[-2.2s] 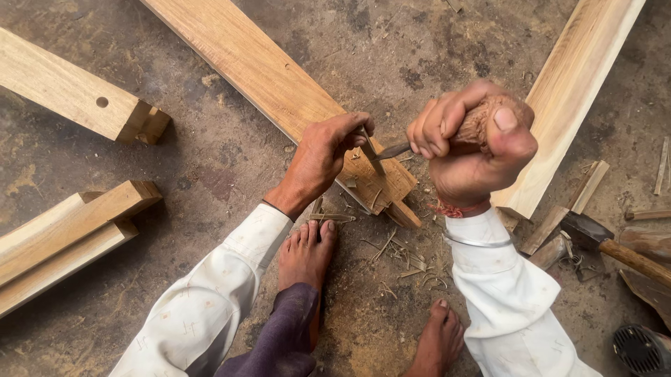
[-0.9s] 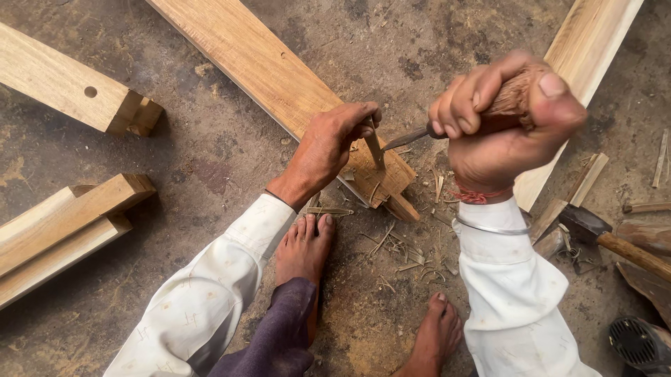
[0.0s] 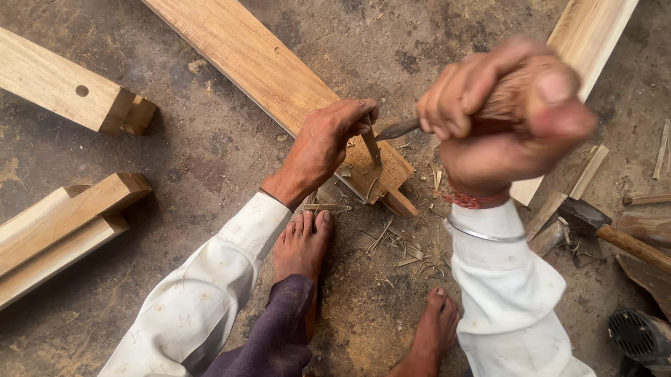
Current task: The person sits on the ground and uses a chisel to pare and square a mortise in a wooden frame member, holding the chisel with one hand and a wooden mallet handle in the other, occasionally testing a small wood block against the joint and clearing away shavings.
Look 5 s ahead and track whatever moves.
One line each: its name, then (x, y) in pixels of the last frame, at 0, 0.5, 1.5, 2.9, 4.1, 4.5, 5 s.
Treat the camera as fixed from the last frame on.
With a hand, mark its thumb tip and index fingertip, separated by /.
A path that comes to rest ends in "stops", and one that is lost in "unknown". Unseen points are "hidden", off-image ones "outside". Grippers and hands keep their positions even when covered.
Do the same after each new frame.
wooden-handled chisel: (482, 105) (421, 123) (497, 108) (429, 129) (459, 112) (468, 123) (491, 105)
left hand: (364, 122)/(373, 113) (360, 122)/(367, 112) (351, 125)/(366, 116) (357, 125)/(368, 110) (365, 116)/(369, 107) stops
right hand: (523, 106)/(453, 117) (466, 92)/(428, 116) (537, 99)/(469, 120) (481, 99)/(435, 125) (500, 94)/(444, 118) (532, 95)/(460, 121) (536, 99)/(463, 113)

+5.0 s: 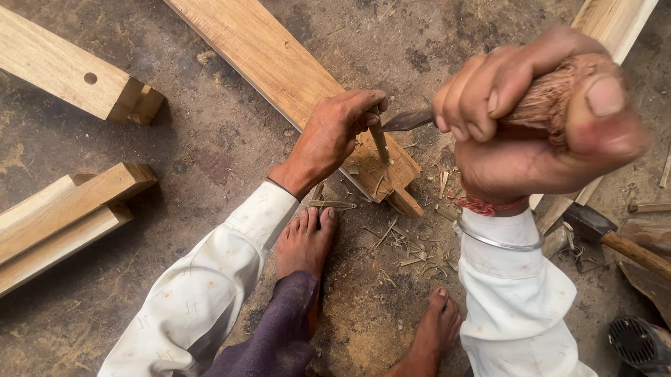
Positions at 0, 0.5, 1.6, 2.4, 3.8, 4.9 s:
wooden-handled chisel: (508, 105) (424, 130) (486, 108) (481, 114) (441, 136) (476, 112)
left hand: (372, 114)/(384, 103) (372, 115)/(382, 103) (363, 117)/(380, 110) (376, 112)/(387, 95) (375, 114)/(385, 103) (357, 112)/(375, 102)
right hand: (557, 100)/(478, 112) (477, 97)/(437, 118) (530, 103)/(469, 115) (522, 115)/(458, 120) (479, 111)/(442, 131) (563, 100)/(483, 120)

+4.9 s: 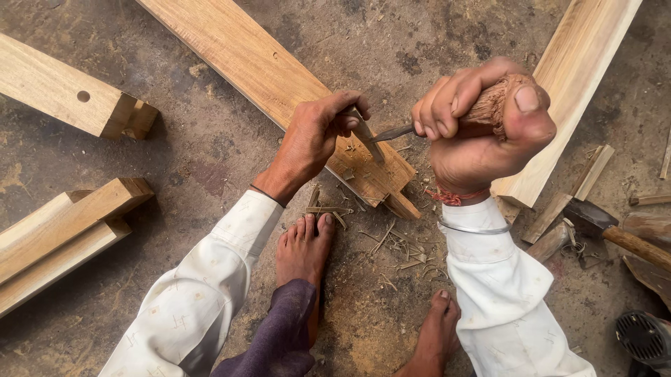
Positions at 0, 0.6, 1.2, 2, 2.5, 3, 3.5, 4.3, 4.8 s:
wooden-handled chisel: (461, 115) (512, 112) (442, 124) (443, 124) (451, 122) (472, 117) (419, 128) (444, 150) (440, 152)
tapered bamboo peg: (366, 135) (368, 139) (365, 134) (366, 132) (370, 135) (370, 135) (371, 135) (352, 144) (352, 165)
left hand: (348, 118)/(365, 107) (353, 124)/(368, 116) (361, 121)/(367, 113) (316, 241)/(325, 210) (315, 246)/(325, 213) (313, 243)/(322, 213) (316, 237)/(324, 209) (345, 133)/(352, 110) (331, 144)/(344, 125)
right hand: (545, 101)/(470, 123) (572, 114)/(478, 121) (505, 96)/(445, 122) (515, 92)/(453, 122) (512, 93)/(451, 118) (522, 105)/(457, 125) (479, 116)/(441, 133) (477, 139)/(441, 149) (466, 141)/(434, 150)

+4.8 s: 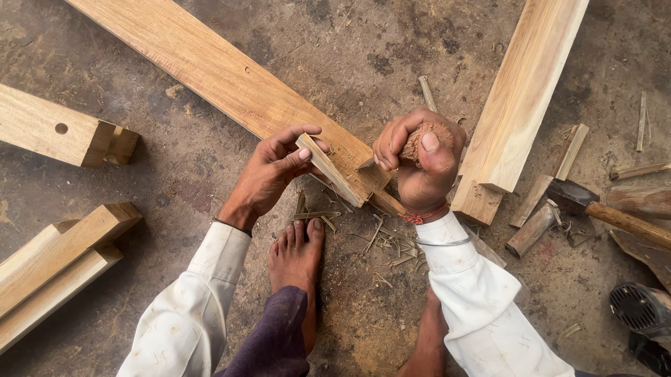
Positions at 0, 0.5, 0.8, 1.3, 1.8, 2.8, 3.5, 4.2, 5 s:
wooden-handled chisel: (407, 149) (406, 152) (395, 140) (399, 141) (403, 146) (399, 151) stops
tapered bamboo peg: (330, 170) (340, 233) stops
split bamboo stick: (482, 247) (482, 247) (482, 247) (484, 260) (315, 173) (320, 150) (303, 144) (314, 142) (316, 149)
left hand: (308, 151)/(319, 131) (361, 202)/(347, 192) (426, 255)/(429, 240) (386, 247)/(383, 240) (322, 186)/(322, 163) (328, 156)/(325, 137) (271, 131)/(295, 143) (285, 125)/(299, 121) (285, 131)/(304, 119)
right hand: (428, 136)/(403, 147) (408, 135)/(384, 148) (385, 137)/(370, 148) (392, 133)/(373, 146) (419, 127)/(396, 144) (415, 138)/(393, 150) stops

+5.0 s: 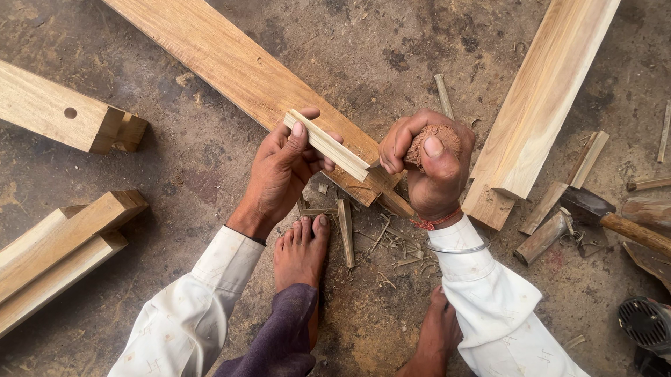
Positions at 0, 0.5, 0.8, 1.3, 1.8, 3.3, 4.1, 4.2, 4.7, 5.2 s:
wooden-handled chisel: (413, 152) (413, 152) (413, 152) (412, 152) (413, 152) (455, 121) (456, 132) (414, 132) (427, 124) (458, 129)
split bamboo stick: (327, 145) (325, 137) (336, 139) (344, 140) (345, 165) (347, 142) (346, 145) (344, 142) (351, 149) (355, 150)
left hand: (296, 124)/(316, 113) (306, 114)/(303, 111) (324, 119)/(314, 111) (356, 154)/(347, 131) (340, 166)/(334, 165) (344, 120)/(342, 112) (346, 127)/(341, 115) (347, 127)/(342, 117) (350, 132)/(346, 119) (354, 135)/(350, 122)
right hand: (431, 141)/(406, 151) (430, 141)/(405, 152) (430, 140)/(404, 151) (429, 140)/(405, 152) (430, 141)/(406, 153) (505, 117)/(441, 137) (509, 137)/(436, 141) (466, 108)/(414, 133) (491, 99)/(425, 126) (496, 121)/(440, 142)

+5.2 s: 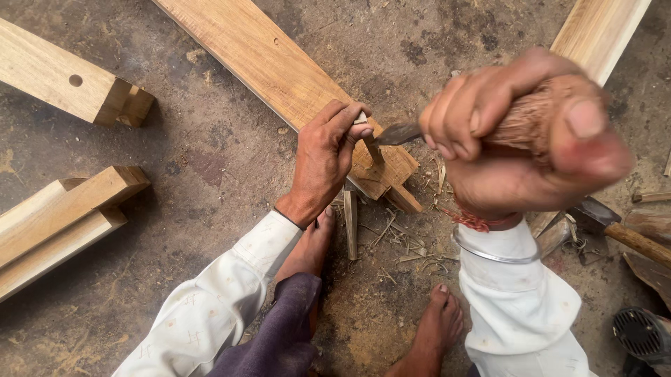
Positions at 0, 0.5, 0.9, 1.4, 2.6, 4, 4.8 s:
wooden-handled chisel: (495, 121) (505, 121) (516, 110) (481, 116) (441, 120) (473, 116) (435, 123)
split bamboo stick: (370, 140) (371, 137) (370, 136) (368, 136) (369, 136) (370, 132) (374, 123)
left hand: (370, 124)/(367, 110) (372, 120)/(369, 107) (370, 119)/(367, 106) (364, 118)/(364, 102) (363, 118)/(365, 102) (373, 113)/(364, 107) (376, 109)/(371, 97)
right hand: (541, 114)/(472, 134) (539, 121)/(468, 132) (565, 115)/(479, 126) (538, 108)/(468, 122) (491, 103)/(442, 111) (526, 103)/(458, 117) (474, 98)/(436, 125)

